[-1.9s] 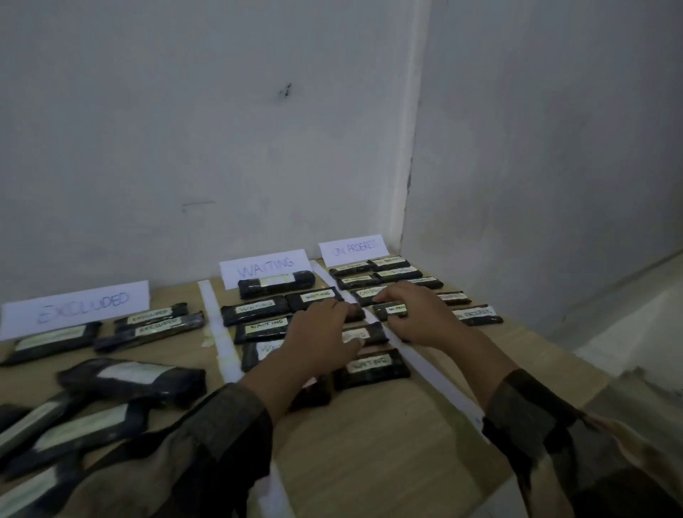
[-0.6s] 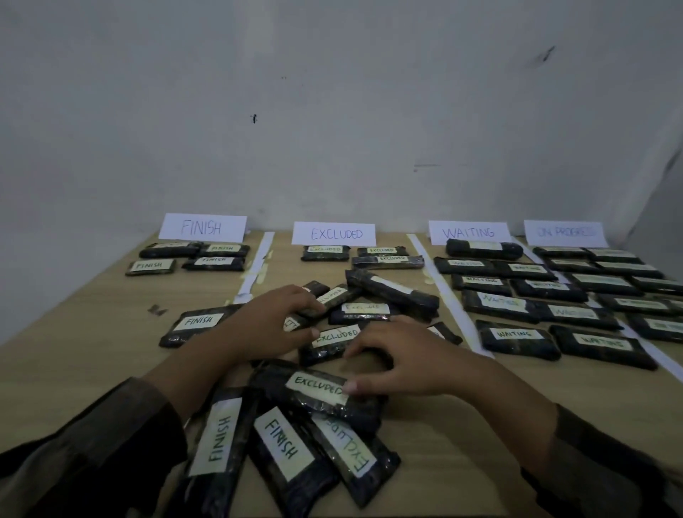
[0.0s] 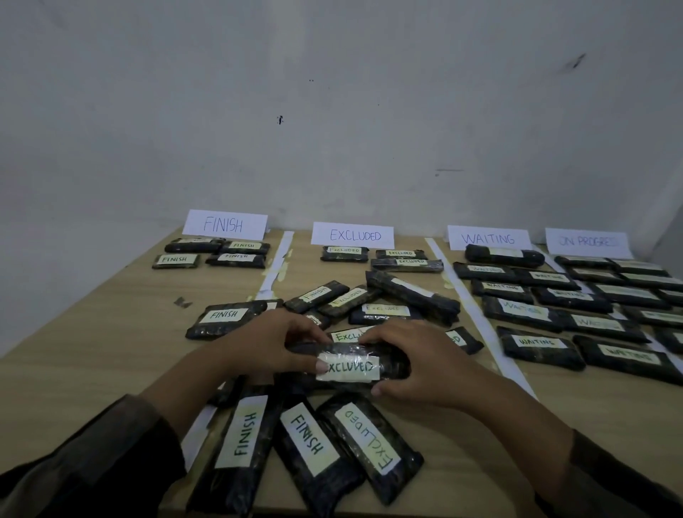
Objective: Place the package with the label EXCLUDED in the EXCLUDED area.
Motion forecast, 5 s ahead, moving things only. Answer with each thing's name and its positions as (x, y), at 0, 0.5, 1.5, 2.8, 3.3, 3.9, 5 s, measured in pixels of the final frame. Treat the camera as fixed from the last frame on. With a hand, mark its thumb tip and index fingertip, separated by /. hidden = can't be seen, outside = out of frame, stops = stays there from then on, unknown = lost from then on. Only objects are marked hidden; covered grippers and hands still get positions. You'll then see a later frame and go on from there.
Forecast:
long rounded black package labeled EXCLUDED: (348, 365) (343, 313) (326, 259) (327, 267) stops
large black package labeled WAITING: (413, 295) (413, 295) (413, 295) (408, 295) (410, 300) (406, 298) (571, 338)
left hand: (327, 367)/(334, 342) (314, 287)/(320, 273) (283, 268)/(279, 244) (350, 307)/(352, 294) (344, 319)/(350, 310) (375, 292)/(374, 268) (500, 318)/(507, 279)
right hand: (366, 390)/(354, 335) (359, 334)/(353, 285) (341, 267)/(338, 245) (401, 303)/(398, 278) (406, 327)/(407, 272) (413, 326)/(419, 268) (587, 372)/(597, 303)

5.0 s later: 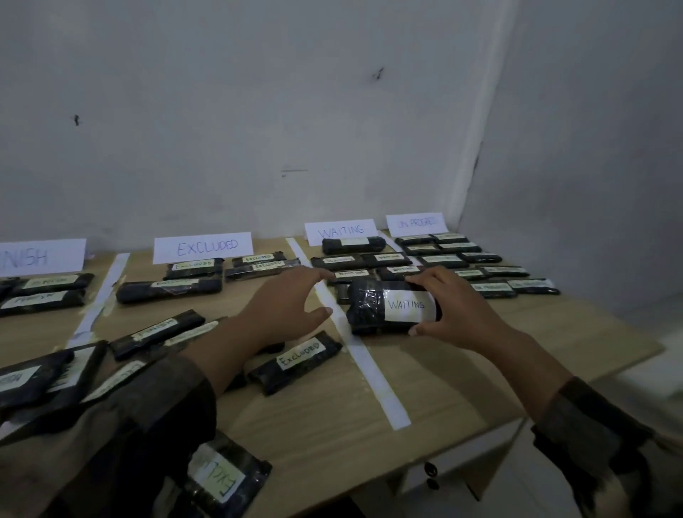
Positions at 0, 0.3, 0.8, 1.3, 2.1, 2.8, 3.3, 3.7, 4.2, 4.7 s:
large black package labeled WAITING: (397, 307) (439, 321) (458, 345) (451, 348) (460, 342) stops
small black package labeled EXCLUDED: (297, 360) (297, 360) (297, 360) (294, 361) (289, 364) (280, 361) (270, 330) (274, 288) (265, 275) (256, 276)
left hand: (333, 304)/(336, 268) (378, 320)/(379, 285) (407, 348)/(405, 309) (392, 340)/(392, 301) (245, 362)/(251, 330) (257, 346)/(254, 346) (244, 326)/(247, 316) (230, 297)/(230, 272) (230, 287)/(228, 266) (223, 289)/(221, 271)
right hand: (406, 332)/(406, 274) (454, 347)/(449, 288) (479, 367)/(462, 315) (428, 334)/(424, 287) (287, 373)/(281, 334) (288, 383)/(273, 339) (287, 347)/(271, 310) (285, 308)/(280, 273) (277, 295)/(271, 267) (267, 295)/(260, 267)

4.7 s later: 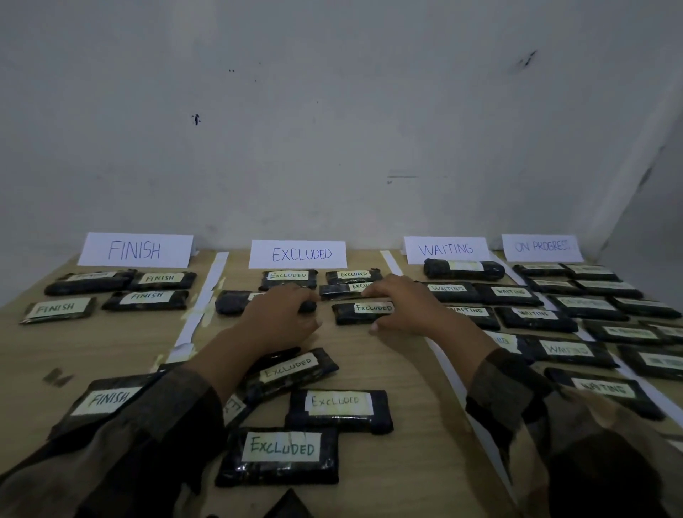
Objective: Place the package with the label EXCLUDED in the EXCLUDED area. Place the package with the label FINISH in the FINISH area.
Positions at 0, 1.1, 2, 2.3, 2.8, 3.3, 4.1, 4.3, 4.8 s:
flat black package labeled EXCLUDED: (290, 372) (320, 414) (308, 364) (284, 344) (261, 321) (245, 338) (215, 359) stops
wide black package labeled FINISH: (105, 404) (105, 404) (105, 404) (105, 404) (105, 404) (105, 404) (109, 408) (99, 406) (99, 381)
left hand: (323, 317)/(320, 292) (310, 392)/(313, 363) (297, 341)/(295, 344) (259, 314)/(269, 315) (204, 324)/(206, 294) (177, 329)/(179, 305) (108, 388)/(124, 360) (103, 395)/(111, 357) (77, 372)/(80, 358)
right hand: (368, 327)/(362, 291) (346, 427)/(338, 384) (333, 388)/(328, 323) (309, 367)/(307, 308) (280, 335)/(284, 291) (266, 345)/(270, 307) (109, 425)/(141, 363) (113, 431)/(127, 359) (138, 401)/(120, 326)

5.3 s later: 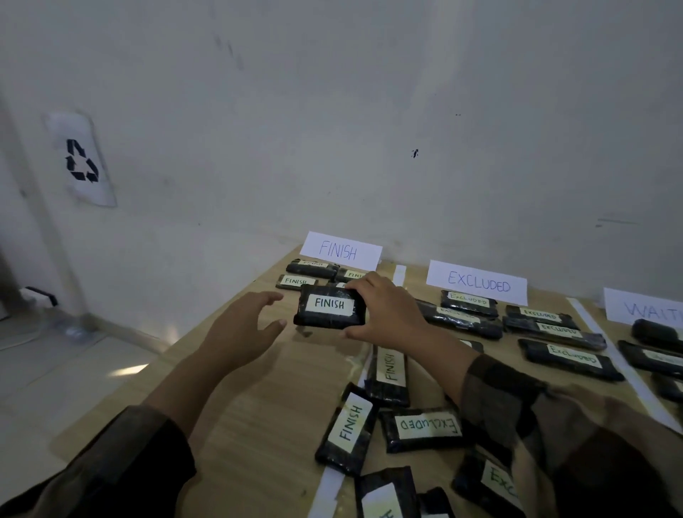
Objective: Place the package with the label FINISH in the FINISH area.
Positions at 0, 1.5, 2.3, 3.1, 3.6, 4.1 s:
wide black package labeled FINISH: (330, 307) (279, 303) stops
black package labeled FINISH: (390, 371) (390, 371) (407, 352) (364, 306) (340, 312) (341, 315)
left hand: (283, 319)/(281, 292) (351, 343)/(351, 323) (399, 354)/(394, 342) (323, 338)/(306, 303) (308, 334)/(296, 302) (332, 364)/(329, 337)
right hand: (337, 330)/(343, 279) (385, 344)/(355, 336) (424, 365)/(413, 325) (369, 320)/(375, 289) (343, 325)/(357, 307) (344, 377)/(341, 349)

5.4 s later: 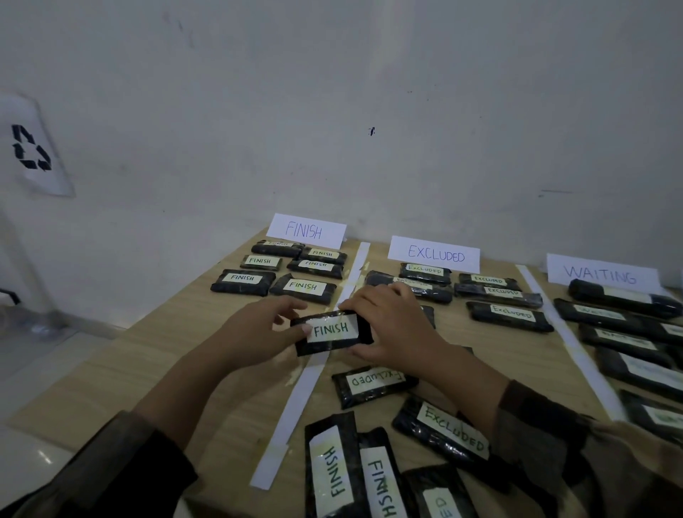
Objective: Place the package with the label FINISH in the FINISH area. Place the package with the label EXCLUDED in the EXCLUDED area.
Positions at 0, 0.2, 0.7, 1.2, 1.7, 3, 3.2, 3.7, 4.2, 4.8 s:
black package labeled FINISH: (332, 330) (319, 312) (250, 291) (223, 303) stops
glossy black package labeled EXCLUDED: (376, 382) (376, 382) (376, 382) (376, 382) (376, 382) (375, 369) (376, 359) (379, 369) (413, 344) (528, 336)
left hand: (309, 323)/(309, 302) (266, 324)/(261, 300) (195, 332)/(184, 306) (189, 330)/(181, 308) (259, 337)/(254, 311) (366, 377)/(373, 349) (363, 355)/(364, 325) (398, 351)/(391, 303) (409, 349)/(406, 317) (475, 331)/(469, 296)
right hand: (345, 349)/(341, 307) (326, 333)/(328, 288) (249, 311)/(266, 278) (217, 319)/(240, 291) (264, 305)/(277, 284) (394, 384)/(388, 350) (391, 380)/(387, 345) (399, 336)/(398, 319) (419, 373)/(414, 316) (527, 356)/(532, 315)

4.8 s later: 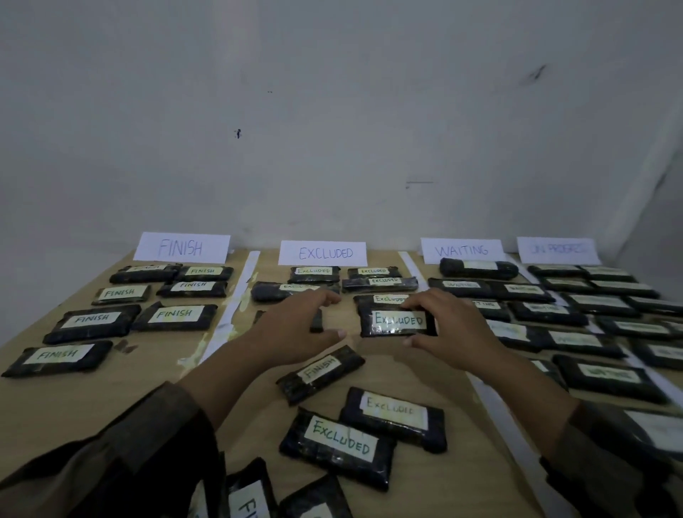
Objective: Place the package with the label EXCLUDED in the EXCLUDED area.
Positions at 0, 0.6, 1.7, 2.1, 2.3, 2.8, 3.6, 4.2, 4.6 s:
slim black package labeled FINISH: (320, 373) (320, 373) (318, 370) (303, 363) (279, 352) (187, 333) (150, 353) stops
left hand: (348, 328)/(342, 294) (380, 336)/(380, 305) (306, 381)/(301, 354) (284, 377)/(280, 355) (256, 363)/(251, 340) (108, 384)/(104, 347) (117, 389)/(109, 348) (282, 389)/(289, 349) (320, 436)/(326, 396)
right hand: (399, 340)/(400, 301) (408, 336)/(408, 304) (328, 375)/(317, 342) (314, 381)/(308, 338) (296, 371)/(289, 330) (193, 348)/(196, 308) (161, 349)/(180, 315) (301, 388)/(301, 360) (374, 417)/(356, 375)

